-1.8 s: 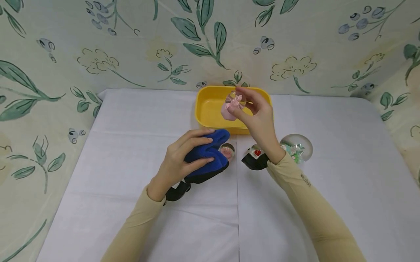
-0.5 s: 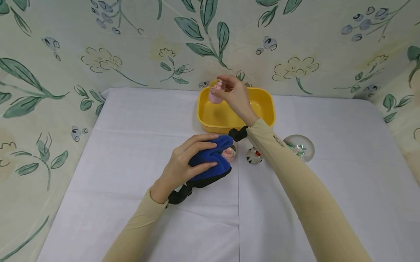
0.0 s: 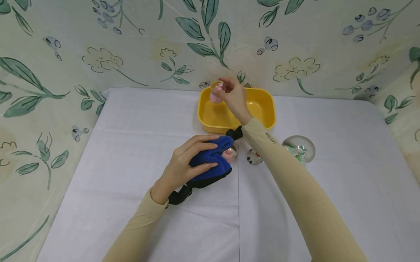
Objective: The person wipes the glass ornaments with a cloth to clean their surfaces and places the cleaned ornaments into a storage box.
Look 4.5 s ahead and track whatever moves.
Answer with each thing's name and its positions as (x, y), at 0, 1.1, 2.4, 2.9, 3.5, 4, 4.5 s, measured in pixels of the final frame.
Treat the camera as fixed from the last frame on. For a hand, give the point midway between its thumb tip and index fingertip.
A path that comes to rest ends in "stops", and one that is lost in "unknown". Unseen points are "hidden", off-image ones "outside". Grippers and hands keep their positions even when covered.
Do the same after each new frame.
small snow globe with round pink base: (217, 92) (215, 99) (212, 103) stops
right hand: (219, 84) (216, 92) (214, 97) (215, 95) (218, 88) (222, 83) (230, 84)

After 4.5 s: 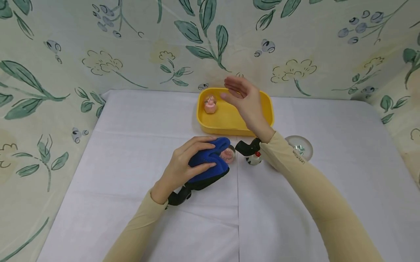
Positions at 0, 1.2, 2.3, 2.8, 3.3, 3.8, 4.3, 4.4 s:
right hand: (228, 86) (237, 122) (231, 147) (231, 152) (231, 154) (231, 155) (233, 149) (234, 147)

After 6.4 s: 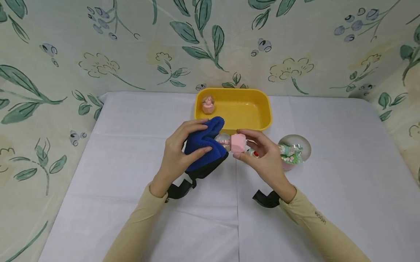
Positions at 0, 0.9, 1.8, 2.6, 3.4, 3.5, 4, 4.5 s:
small snow globe with faceted pink base: (231, 143) (238, 141) (238, 146) (236, 148) (234, 149) (234, 149) (236, 151) (233, 147)
blue and black cleaning cloth: (205, 148) (223, 145) (224, 149) (222, 150) (221, 150) (221, 150) (223, 149) (220, 149)
left hand: (211, 138) (232, 142) (235, 153) (234, 153) (232, 152) (232, 152) (234, 154) (230, 148)

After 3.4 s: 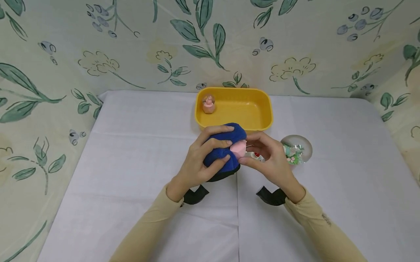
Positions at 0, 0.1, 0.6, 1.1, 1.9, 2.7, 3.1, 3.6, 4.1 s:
left hand: (234, 153) (233, 153) (235, 155) (231, 149) (231, 154) (230, 154) (226, 151) (229, 156) (226, 150)

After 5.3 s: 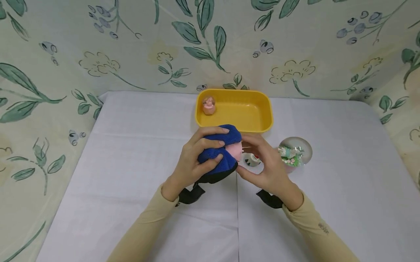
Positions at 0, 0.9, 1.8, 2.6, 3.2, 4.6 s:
small snow globe with faceted pink base: (232, 151) (238, 155) (235, 154) (239, 154) (243, 152) (255, 149)
left hand: (227, 152) (233, 159) (231, 154) (227, 150) (223, 149) (223, 146)
right hand: (242, 151) (244, 154) (243, 156) (248, 151) (251, 152) (253, 148)

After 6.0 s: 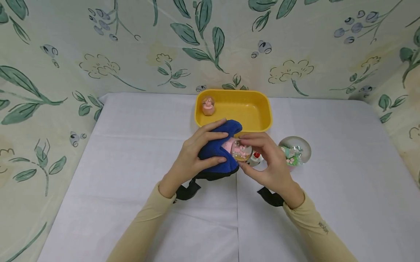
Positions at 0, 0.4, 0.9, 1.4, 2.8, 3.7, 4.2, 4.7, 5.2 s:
left hand: (229, 148) (233, 149) (238, 154) (234, 152) (232, 152) stops
right hand: (245, 154) (246, 155) (248, 146) (246, 144) (245, 148) (246, 145) (246, 153) (243, 146) (246, 151)

